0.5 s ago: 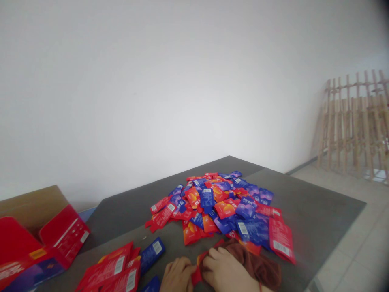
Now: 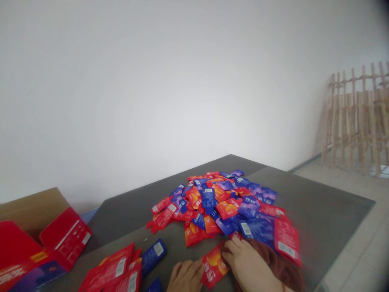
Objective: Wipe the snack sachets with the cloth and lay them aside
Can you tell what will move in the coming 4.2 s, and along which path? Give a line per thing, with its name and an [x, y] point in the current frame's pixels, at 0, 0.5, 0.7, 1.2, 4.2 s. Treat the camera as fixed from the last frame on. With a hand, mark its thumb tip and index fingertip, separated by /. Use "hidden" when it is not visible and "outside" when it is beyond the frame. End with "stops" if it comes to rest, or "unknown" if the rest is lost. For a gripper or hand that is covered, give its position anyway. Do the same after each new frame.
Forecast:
brown cloth: [270, 261] [267, 265] [247, 261] [266, 266] [235, 259]
red and orange snack sachet: hidden hidden [196, 275] [205, 271] hidden
right hand: [225, 260]/[222, 260] [212, 268]/[212, 268] [199, 268]/[201, 268] [214, 269]/[213, 266] outside

